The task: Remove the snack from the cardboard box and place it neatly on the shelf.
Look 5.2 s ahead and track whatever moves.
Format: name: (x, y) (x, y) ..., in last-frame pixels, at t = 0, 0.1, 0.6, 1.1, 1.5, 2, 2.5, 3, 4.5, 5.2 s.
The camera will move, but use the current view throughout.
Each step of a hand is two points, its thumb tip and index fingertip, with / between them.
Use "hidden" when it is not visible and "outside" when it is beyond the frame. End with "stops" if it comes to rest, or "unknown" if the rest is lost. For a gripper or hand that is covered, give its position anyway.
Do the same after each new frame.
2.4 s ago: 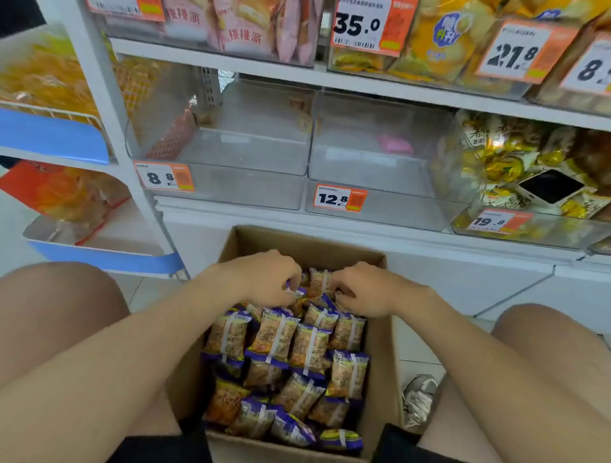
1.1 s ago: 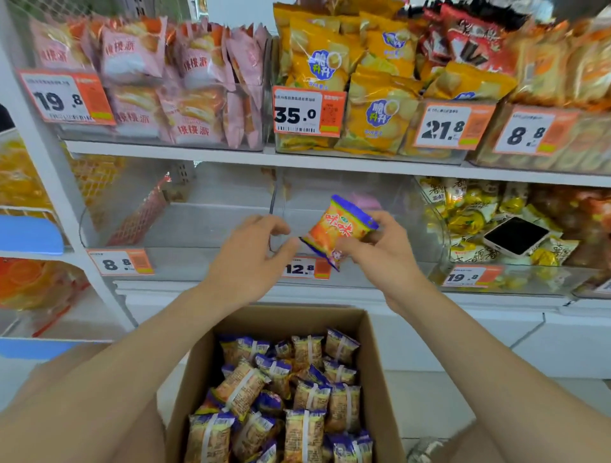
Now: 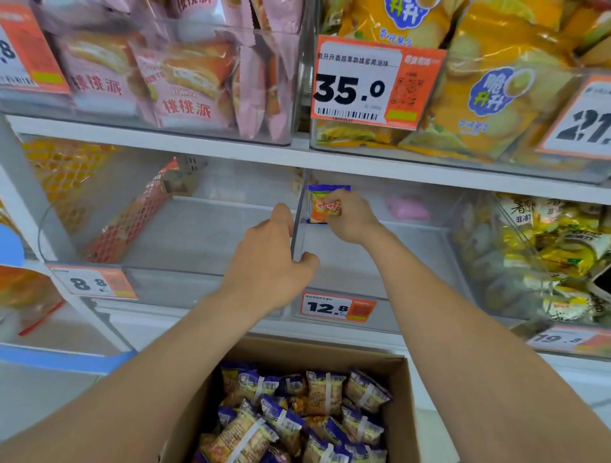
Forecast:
clear plastic bin with 12.8 price tag: (401, 253) (401, 253) (397, 254) (400, 263) (403, 274) (408, 274) stops
orange snack packet with blue edges: (327, 204) (327, 203) (334, 230) stops
orange snack packet with blue edges: hidden hidden hidden hidden hidden hidden outside (345, 421) (335, 264) (335, 264)
left hand: (309, 253)/(292, 238) (309, 257)/(291, 239) (318, 280)/(310, 245) (297, 335)/(305, 317) (298, 388)/(303, 372) outside outside/(325, 437) (342, 414)/(335, 361) outside outside/(305, 450)
right hand: (334, 216)/(327, 201) (338, 219)/(325, 202) (385, 324)/(383, 308) (424, 343)/(406, 335) (417, 396)/(399, 375) outside (364, 430)/(331, 447) (371, 406)/(366, 363) (306, 462)/outside outside

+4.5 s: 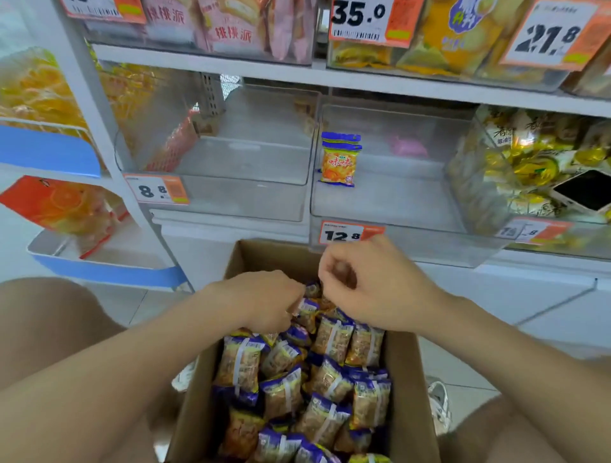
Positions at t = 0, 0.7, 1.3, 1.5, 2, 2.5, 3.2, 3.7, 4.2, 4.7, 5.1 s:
orange snack packet with blue edges: hidden (316, 340) (355, 239) (370, 201) (345, 181) (339, 173) (347, 161) stops
orange snack packet with blue edges: hidden hidden hidden hidden hidden hidden hidden (356, 278) (382, 172) (341, 177) (342, 182)
left hand: (287, 316)/(288, 309) (322, 291)/(323, 283) (340, 245)/(337, 227) (346, 217)/(338, 196) (326, 194)/(311, 152) (303, 210)/(300, 196) (283, 360)/(302, 306) (331, 247)/(336, 257) (323, 203)/(322, 183) (316, 203)/(311, 178) (306, 225)/(307, 212)
right hand: (326, 275)/(330, 282) (346, 331)/(324, 297) (360, 237)/(362, 225) (374, 207)/(372, 192) (346, 187)/(353, 183) (348, 170)/(368, 164) (340, 335)/(347, 334) (330, 278)/(338, 253) (377, 187)/(385, 172) (335, 186)/(364, 169) (345, 187)/(377, 175)

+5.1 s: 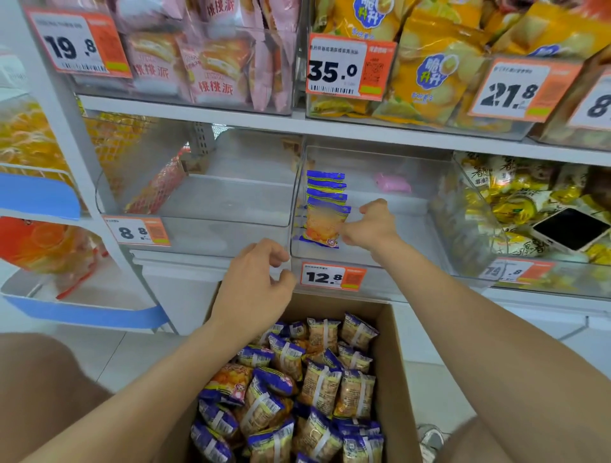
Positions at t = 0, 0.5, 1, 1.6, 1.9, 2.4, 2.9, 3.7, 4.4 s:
orange snack packet with blue edges: (324, 223) (326, 206) stops
orange snack packet with blue edges: hidden hidden hidden (303, 318) (341, 249) (323, 235) (325, 227) stops
orange snack packet with blue edges: hidden hidden hidden hidden hidden hidden hidden (295, 384) (333, 299)
left hand: (287, 268)/(288, 254) (260, 367)/(284, 348) (262, 383)/(266, 359) (300, 322)/(296, 278) (307, 266)/(296, 236) (310, 265)/(296, 222) (283, 307)/(286, 303) (300, 368)/(292, 355) (315, 288)/(322, 280)
right hand: (330, 226)/(361, 213) (312, 381)/(320, 388) (314, 370)/(326, 379) (306, 325)/(304, 294) (345, 244)/(348, 227) (324, 241)/(334, 221) (319, 262)/(317, 266) (334, 375)/(318, 363) (333, 292)/(338, 268)

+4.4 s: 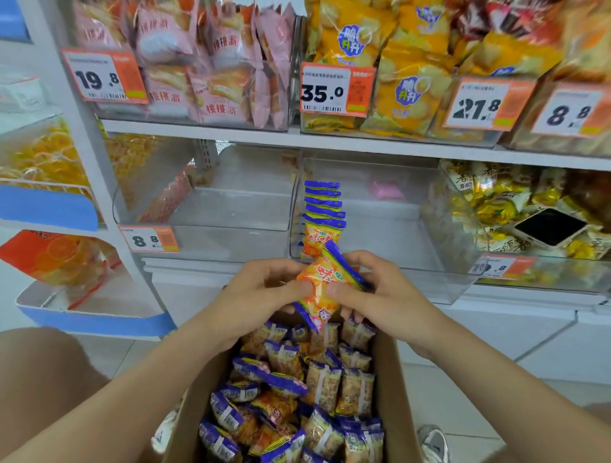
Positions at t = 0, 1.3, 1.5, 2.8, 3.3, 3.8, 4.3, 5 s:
orange snack packet with blue edges: (326, 285) (317, 243) (322, 238) stops
orange snack packet with blue edges: hidden hidden hidden (326, 325) (332, 289) (320, 248) stops
left hand: (311, 283)/(318, 276) (303, 256)/(293, 221) (292, 261)/(282, 239) (324, 336)/(331, 315) (326, 300)/(323, 255) (297, 261)/(290, 229) (281, 320)/(286, 316) (323, 337)/(303, 339)
right hand: (328, 285)/(332, 265) (335, 250)/(329, 239) (336, 237)/(348, 217) (337, 309)/(337, 327) (338, 283)/(337, 263) (329, 249)/(326, 237) (321, 286)/(317, 293) (337, 365)/(335, 328)

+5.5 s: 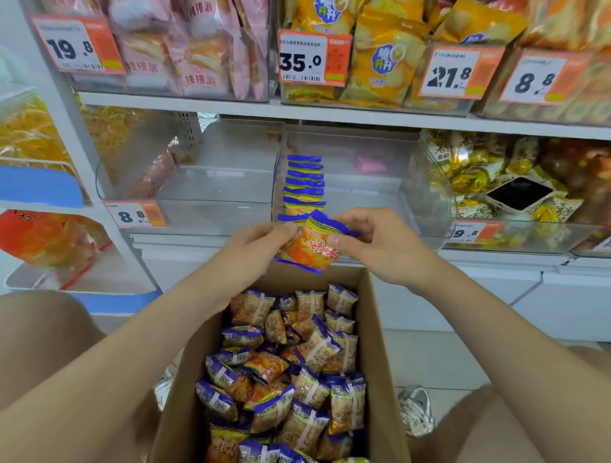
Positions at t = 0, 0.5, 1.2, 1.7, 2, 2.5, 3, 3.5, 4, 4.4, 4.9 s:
orange snack packet with blue edges: (313, 242) (333, 209) (339, 174) (335, 175) (337, 164) stops
orange snack packet with blue edges: hidden hidden hidden hidden hidden hidden hidden (327, 247) (340, 187) (341, 185) (336, 183)
left hand: (295, 222)/(302, 232) (314, 214)/(317, 197) (312, 199)/(297, 180) (306, 206)/(302, 197) (299, 207)/(297, 197) (317, 341)/(328, 333) (328, 334)/(333, 323) (324, 229)/(327, 249) (319, 199)/(315, 189) (288, 191)/(282, 167) (286, 198)/(280, 163)
right hand: (327, 239)/(325, 232) (340, 201)/(339, 202) (338, 182)/(360, 170) (339, 186)/(337, 185) (360, 183)/(351, 183) (348, 315)/(357, 320) (354, 301)/(356, 301) (330, 261)/(332, 248) (333, 193)/(345, 186) (332, 195)/(356, 178) (337, 190)/(351, 174)

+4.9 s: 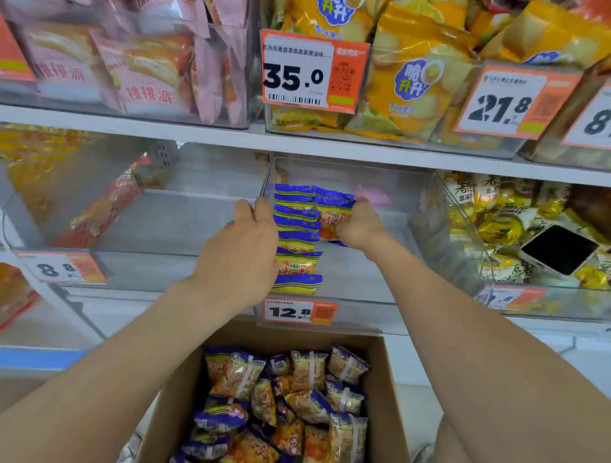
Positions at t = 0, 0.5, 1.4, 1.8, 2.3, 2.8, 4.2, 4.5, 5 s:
orange snack packet with blue edges: hidden hidden hidden (295, 378) (326, 310) (355, 246) (341, 253) stops
left hand: (269, 252)/(263, 205) (277, 257)/(280, 237) (258, 427)/(263, 413) (285, 364)/(297, 360) (313, 319)/(318, 291) (291, 276)/(293, 235) outside/(277, 462) outside (300, 352)/(301, 350)
right hand: (334, 230)/(352, 210) (351, 231)/(340, 224) (315, 411)/(317, 418) (330, 412)/(295, 369) (331, 314)/(335, 272) (359, 254)/(364, 231) (353, 441)/(360, 448) outside (324, 412)/(315, 365)

